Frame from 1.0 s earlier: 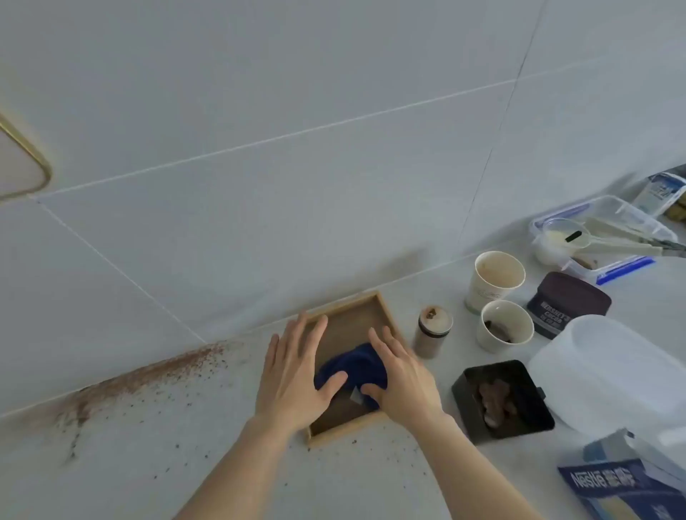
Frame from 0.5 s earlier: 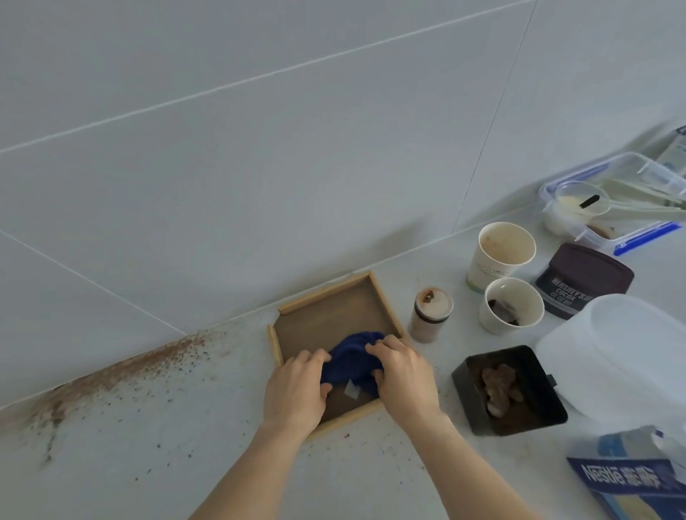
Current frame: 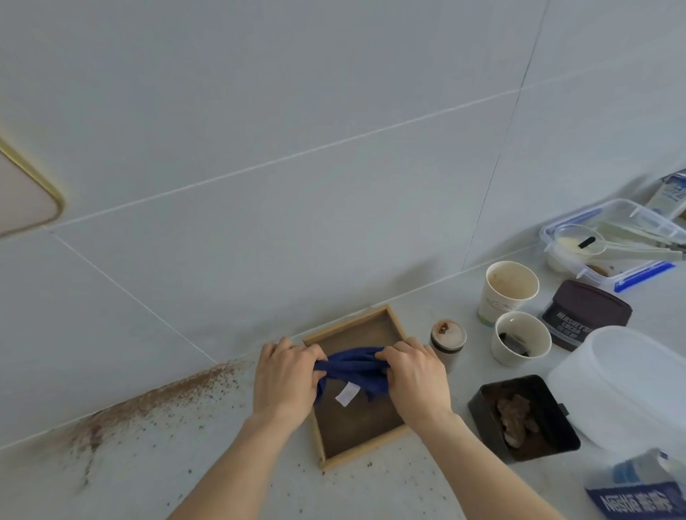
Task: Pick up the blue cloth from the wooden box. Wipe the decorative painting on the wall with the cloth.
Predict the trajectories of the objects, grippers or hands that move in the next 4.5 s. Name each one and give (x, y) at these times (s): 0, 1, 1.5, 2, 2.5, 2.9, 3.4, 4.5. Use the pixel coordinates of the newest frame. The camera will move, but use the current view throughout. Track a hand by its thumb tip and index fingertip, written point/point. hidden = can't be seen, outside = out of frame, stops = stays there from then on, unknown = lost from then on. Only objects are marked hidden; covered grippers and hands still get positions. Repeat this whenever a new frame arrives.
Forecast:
blue cloth: (353, 371) outside outside outside outside outside outside outside
left hand: (319, 358)/(324, 356) outside outside outside outside outside outside outside
right hand: (378, 369)/(376, 351) outside outside outside outside outside outside outside

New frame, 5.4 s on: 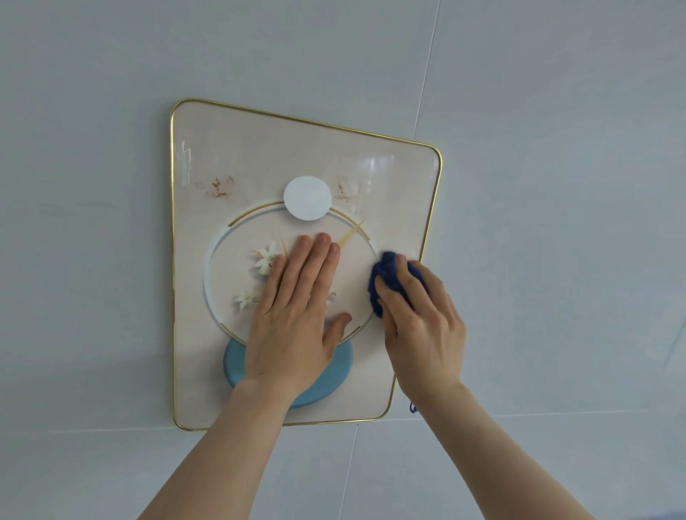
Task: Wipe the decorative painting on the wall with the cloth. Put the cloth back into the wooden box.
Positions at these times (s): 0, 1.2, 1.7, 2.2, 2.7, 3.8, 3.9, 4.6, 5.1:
blue cloth: (389, 279) (363, 190) (370, 232) (349, 328) (220, 187) (294, 178) (275, 159) (265, 305) (413, 471)
left hand: (341, 306)/(323, 241) (339, 299)/(294, 206) (337, 297)/(294, 204) (308, 277)/(277, 186) (234, 293)/(153, 167) (234, 290)/(155, 171) (234, 289)/(155, 171) (223, 292)/(155, 172) (402, 459)/(374, 401)
right hand: (399, 292)/(388, 282) (355, 202)/(344, 191) (364, 248)/(349, 235) (351, 313)/(334, 308) (230, 196)/(211, 153) (299, 179)/(291, 148) (276, 165)/(265, 133) (266, 291)/(250, 268) (412, 403)/(419, 391)

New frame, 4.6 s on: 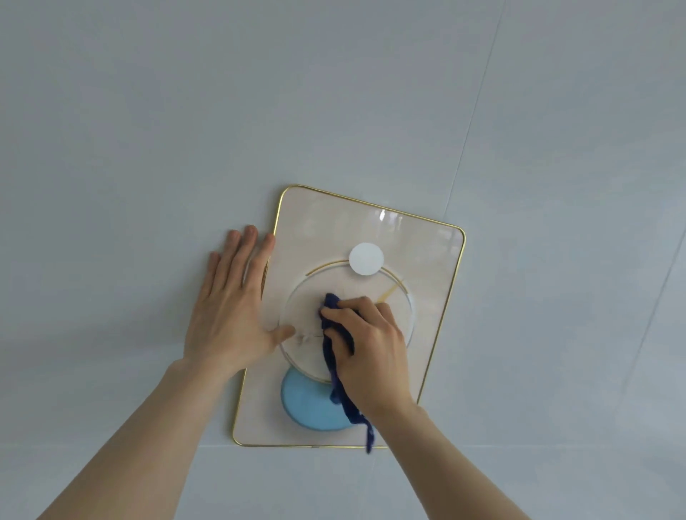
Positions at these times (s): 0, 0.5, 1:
blue cloth: (337, 341) (442, 482) outside
left hand: (294, 327)/(261, 233) (441, 469)/(411, 424) outside
right hand: (337, 329)/(326, 311) (439, 427)/(445, 416) outside

